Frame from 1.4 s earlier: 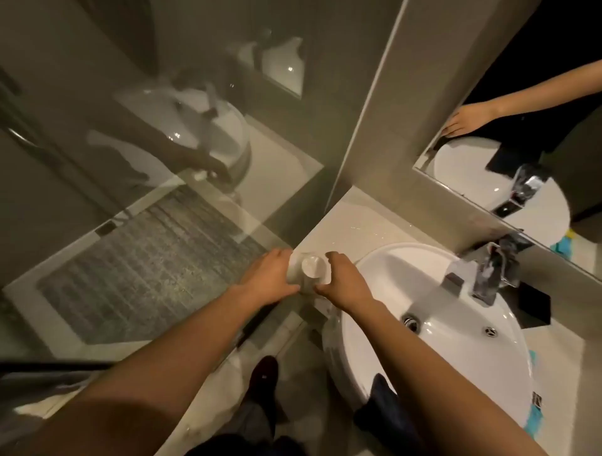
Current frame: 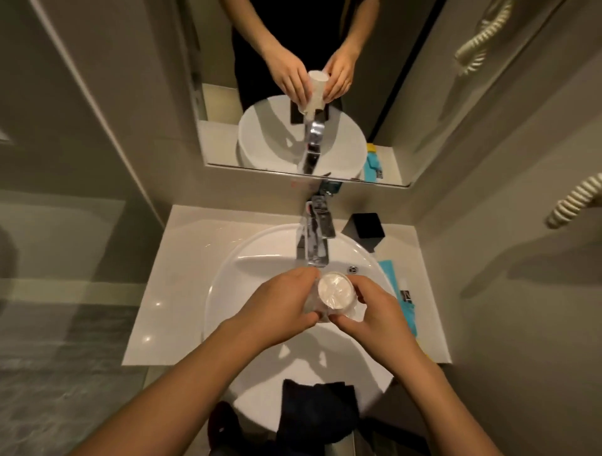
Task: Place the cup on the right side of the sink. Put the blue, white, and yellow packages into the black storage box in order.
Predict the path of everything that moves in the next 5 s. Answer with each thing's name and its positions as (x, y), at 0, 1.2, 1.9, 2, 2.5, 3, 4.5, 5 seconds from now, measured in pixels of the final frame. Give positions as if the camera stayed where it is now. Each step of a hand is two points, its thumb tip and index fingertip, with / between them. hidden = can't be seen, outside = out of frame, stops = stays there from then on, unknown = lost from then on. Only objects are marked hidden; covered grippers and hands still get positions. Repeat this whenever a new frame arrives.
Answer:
plastic-wrapped translucent cup: (334, 294) (428, 215) (424, 218) stops
long blue package: (394, 290) (394, 290) (394, 290) (394, 290) (394, 290) (392, 290) (370, 210) (367, 207)
left hand: (323, 313)/(320, 282) (404, 236)/(402, 219) (400, 236)/(396, 217) (403, 233)/(397, 216) (359, 241)/(344, 230) (353, 248)/(322, 232) stops
right hand: (328, 315)/(335, 283) (413, 237)/(417, 224) (407, 240)/(413, 226) (410, 243)/(417, 230) (399, 284)/(407, 276) (383, 284)/(392, 279) (370, 209)/(372, 213) (368, 206)/(369, 211)

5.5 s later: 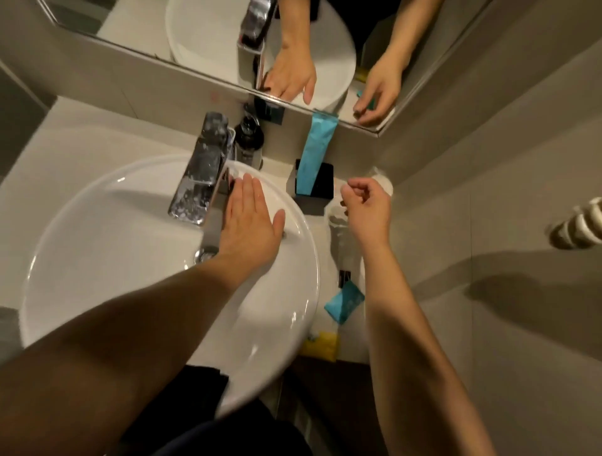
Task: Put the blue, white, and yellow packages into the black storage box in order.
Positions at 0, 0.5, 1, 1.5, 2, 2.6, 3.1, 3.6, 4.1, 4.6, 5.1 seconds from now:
long white package with black logo: (344, 265) (344, 260) (358, 255) (366, 132) (334, 153) stops
small blue packet: (344, 302) (344, 302) (344, 302) (344, 302) (344, 302) (344, 302) (326, 286) (343, 222) (311, 168) (302, 177) (304, 185)
right hand: (347, 188)/(347, 184) (342, 260)/(355, 260) (360, 244)/(367, 249) (382, 130)/(382, 136) (342, 154)/(339, 160) (351, 181)/(349, 180) (322, 263)/(331, 267) (363, 211)/(361, 210) (334, 166)/(331, 169) (319, 180)/(317, 183) (318, 181)/(319, 176)

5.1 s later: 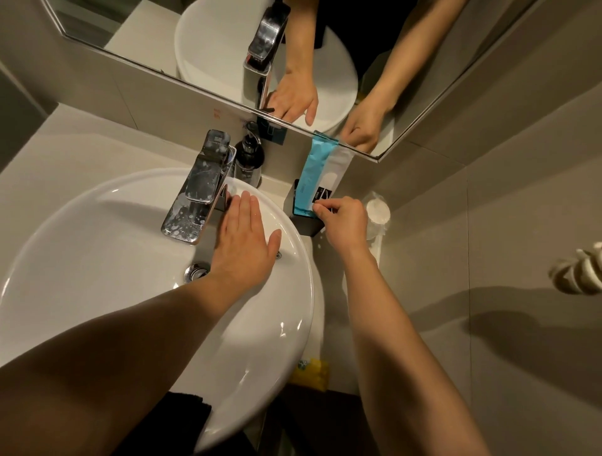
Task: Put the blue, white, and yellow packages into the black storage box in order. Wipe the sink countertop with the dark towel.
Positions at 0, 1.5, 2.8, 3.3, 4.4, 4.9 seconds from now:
small yellow packet: (310, 373) (321, 359) (318, 203) (312, 210) stops
dark towel: (169, 421) (169, 421) (169, 421) (169, 421) outside outside
left hand: (275, 230)/(249, 197) (276, 228)/(248, 196) (275, 227)/(248, 193) (276, 228)/(248, 195) (128, 397)/(118, 374) (91, 385)/(84, 386)
right hand: (317, 203)/(317, 199) (329, 340)/(332, 342) (336, 193)/(330, 198) (329, 209)/(325, 206) (154, 424)/(186, 400) (149, 421)/(167, 416)

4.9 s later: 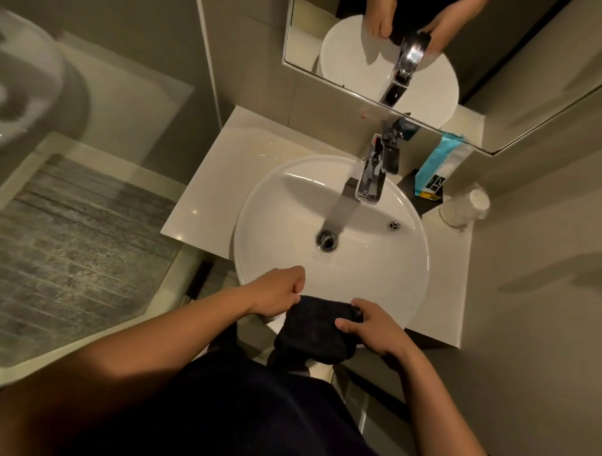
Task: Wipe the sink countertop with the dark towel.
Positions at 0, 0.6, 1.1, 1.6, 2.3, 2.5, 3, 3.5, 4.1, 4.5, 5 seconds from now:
dark towel: (318, 329) (244, 211) (223, 85) (244, 113) (247, 112) (243, 120) (212, 165) (183, 223) (176, 165) (276, 80) (278, 126)
left hand: (294, 295)/(295, 293) (230, 186)/(229, 180) (214, 56)/(216, 55) (256, 144)/(255, 127) (257, 144)/(265, 130) (251, 144)/(260, 138) (219, 181)/(227, 176) (192, 240)/(201, 230) (175, 152)/(196, 170) (277, 96)/(273, 116) (288, 148)/(295, 148)
right hand: (335, 320)/(343, 321) (298, 207)/(291, 210) (270, 90)/(277, 85) (288, 153)/(305, 151) (287, 159)/(323, 154) stops

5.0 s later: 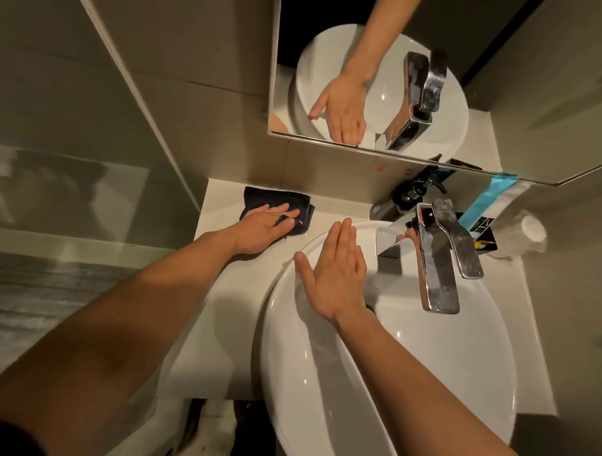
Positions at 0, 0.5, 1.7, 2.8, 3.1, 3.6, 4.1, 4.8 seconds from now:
dark towel: (278, 209) (255, 252) (228, 415) (305, 199) (304, 206) (271, 233) (233, 296) (230, 433)
left hand: (292, 221)/(296, 212) (269, 263)/(275, 253) (249, 424)/(252, 407) (337, 207)/(326, 221) (322, 226)/(327, 224) (293, 246)/(290, 260) (257, 302)/(262, 306) (239, 421)/(254, 408)
right hand: (302, 252)/(340, 224) (301, 253)/(339, 226) (300, 253)/(340, 225) (305, 251)/(343, 223) (303, 252)/(341, 223) (302, 252)/(340, 225) (301, 255)/(340, 226) (304, 297)/(332, 255)

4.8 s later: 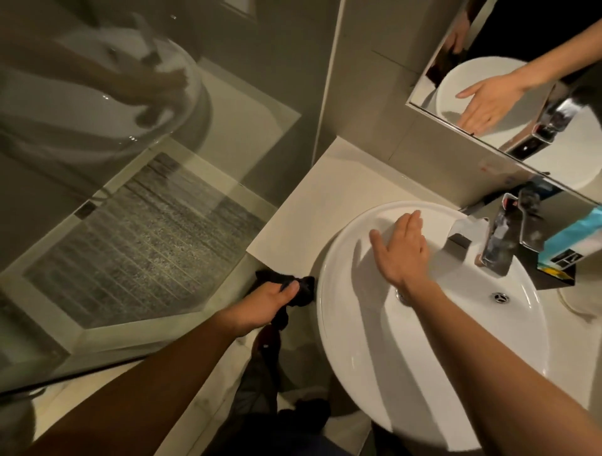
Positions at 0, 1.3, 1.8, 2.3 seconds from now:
dark towel: (285, 289) (414, 443) (390, 424) (386, 414)
left hand: (296, 281)/(304, 288) (393, 415)/(398, 412) (375, 438)/(393, 381) (362, 417)/(387, 382)
right hand: (376, 230)/(409, 216) (460, 445)/(463, 446) (391, 447)/(412, 393) (390, 439)/(409, 399)

